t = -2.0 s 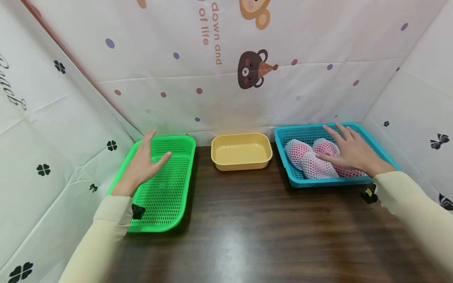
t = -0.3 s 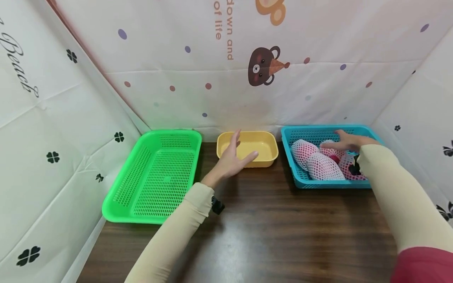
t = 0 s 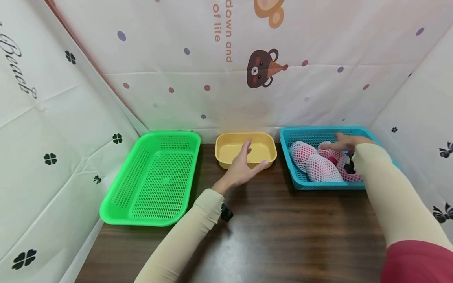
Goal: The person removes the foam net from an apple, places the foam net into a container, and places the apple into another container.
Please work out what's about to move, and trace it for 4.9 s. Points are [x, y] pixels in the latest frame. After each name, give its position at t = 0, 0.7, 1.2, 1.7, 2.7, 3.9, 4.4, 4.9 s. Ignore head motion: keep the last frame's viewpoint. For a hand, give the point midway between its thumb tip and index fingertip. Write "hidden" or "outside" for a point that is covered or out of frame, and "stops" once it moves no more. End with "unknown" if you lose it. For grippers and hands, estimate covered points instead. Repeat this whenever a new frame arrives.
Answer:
red apple: [329, 155] [329, 155] [329, 155] [329, 155] [328, 154] [337, 141] [341, 137] [341, 132]
white foam net: [328, 152] [328, 152] [328, 152] [327, 151] [325, 150] [333, 139] [338, 135] [337, 132]
left hand: [261, 149] [286, 164] [298, 168] [299, 169] [298, 169] [298, 170] [294, 171] [280, 167]
right hand: [333, 140] [335, 148] [332, 153] [329, 152] [329, 151] [342, 136] [348, 134] [344, 132]

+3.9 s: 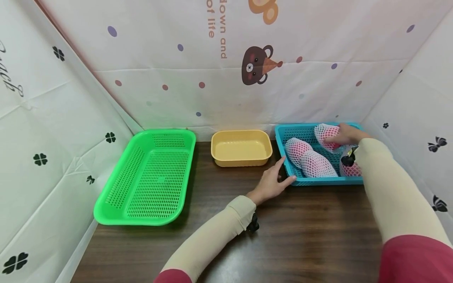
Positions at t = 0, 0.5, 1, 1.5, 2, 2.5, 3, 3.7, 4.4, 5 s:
red apple: [331, 138] [335, 133] [335, 129] [334, 127] [326, 127] [317, 129] [303, 132] [275, 144] [255, 157] [242, 171]
white foam net: [327, 136] [332, 132] [331, 128] [330, 126] [322, 126] [312, 128] [299, 131] [272, 143] [251, 156] [238, 170]
left hand: [293, 166] [290, 167] [275, 164] [263, 162] [243, 160] [233, 162] [226, 166] [218, 173] [213, 174] [212, 174]
right hand: [336, 133] [341, 130] [338, 129] [337, 127] [329, 127] [319, 129] [306, 132] [276, 143] [256, 157] [242, 171]

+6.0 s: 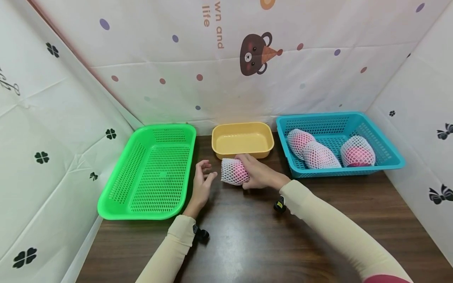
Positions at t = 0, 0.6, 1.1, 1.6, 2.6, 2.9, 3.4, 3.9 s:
left hand: [213, 167] [214, 168] [213, 169] [216, 168] [220, 171] [221, 171] [227, 169] [232, 169]
right hand: [239, 173] [238, 174] [238, 174] [240, 171] [245, 168] [250, 168] [254, 168] [256, 168]

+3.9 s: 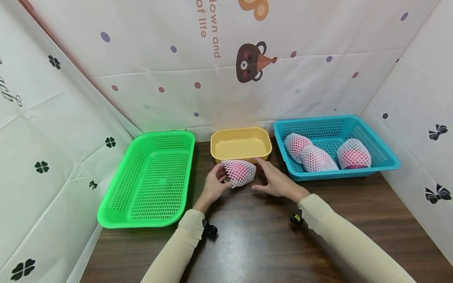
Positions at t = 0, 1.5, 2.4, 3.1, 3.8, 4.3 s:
red apple: [239, 172] [236, 175] [232, 175] [224, 174] [220, 177] [218, 179]
left hand: [231, 174] [234, 175] [233, 177] [228, 173] [225, 175] [222, 178]

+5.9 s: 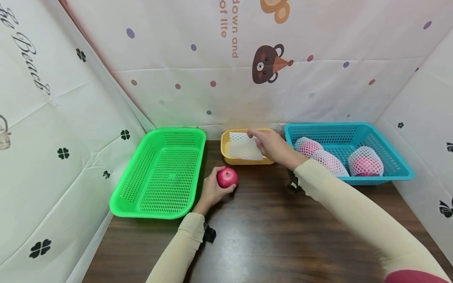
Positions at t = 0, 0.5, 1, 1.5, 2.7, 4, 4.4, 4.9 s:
white foam net: [245, 147] [239, 140] [238, 138] [236, 139] [235, 145] stops
right hand: [253, 141] [249, 139] [246, 141] [242, 143] [240, 148] [240, 156] [241, 159] [242, 161]

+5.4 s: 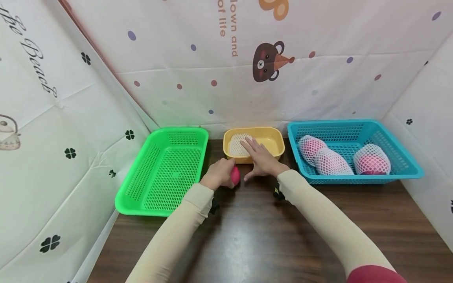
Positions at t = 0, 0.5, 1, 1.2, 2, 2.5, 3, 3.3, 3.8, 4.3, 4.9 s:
red apple: [230, 175] [228, 164] [214, 153] [206, 149] [184, 147] [177, 149] [170, 153] [167, 155] [163, 163] [161, 167] [162, 169]
left hand: [235, 178] [232, 165] [217, 155] [210, 150] [186, 147] [178, 149] [171, 153] [168, 154] [163, 163] [161, 168] [162, 168]
right hand: [244, 161] [242, 160] [236, 159] [234, 159] [215, 164] [202, 168] [193, 171] [192, 172] stops

